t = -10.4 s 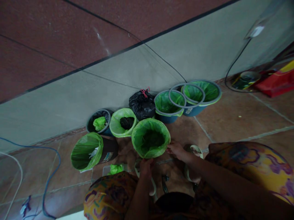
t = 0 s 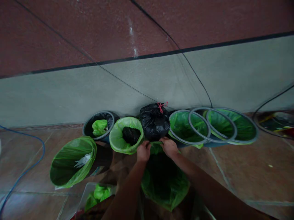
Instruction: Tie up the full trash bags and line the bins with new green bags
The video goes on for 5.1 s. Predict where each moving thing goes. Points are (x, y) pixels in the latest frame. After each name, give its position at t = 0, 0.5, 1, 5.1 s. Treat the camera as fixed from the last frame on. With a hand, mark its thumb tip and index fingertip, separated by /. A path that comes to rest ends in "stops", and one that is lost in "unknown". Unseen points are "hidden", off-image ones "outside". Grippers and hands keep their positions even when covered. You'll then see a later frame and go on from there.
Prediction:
left hand: (149, 145)/(150, 142) (145, 152)/(145, 149) (143, 155)/(136, 148) (153, 204)/(158, 198)
right hand: (162, 144)/(160, 143) (165, 143)/(164, 144) (185, 152)/(188, 148) (170, 207)/(164, 197)

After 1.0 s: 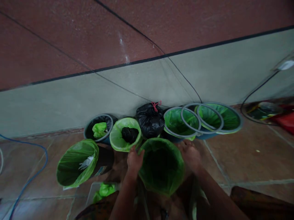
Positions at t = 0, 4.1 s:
left hand: (141, 151)/(135, 146) (153, 193)/(157, 188)
right hand: (179, 146)/(181, 142) (168, 194)/(162, 187)

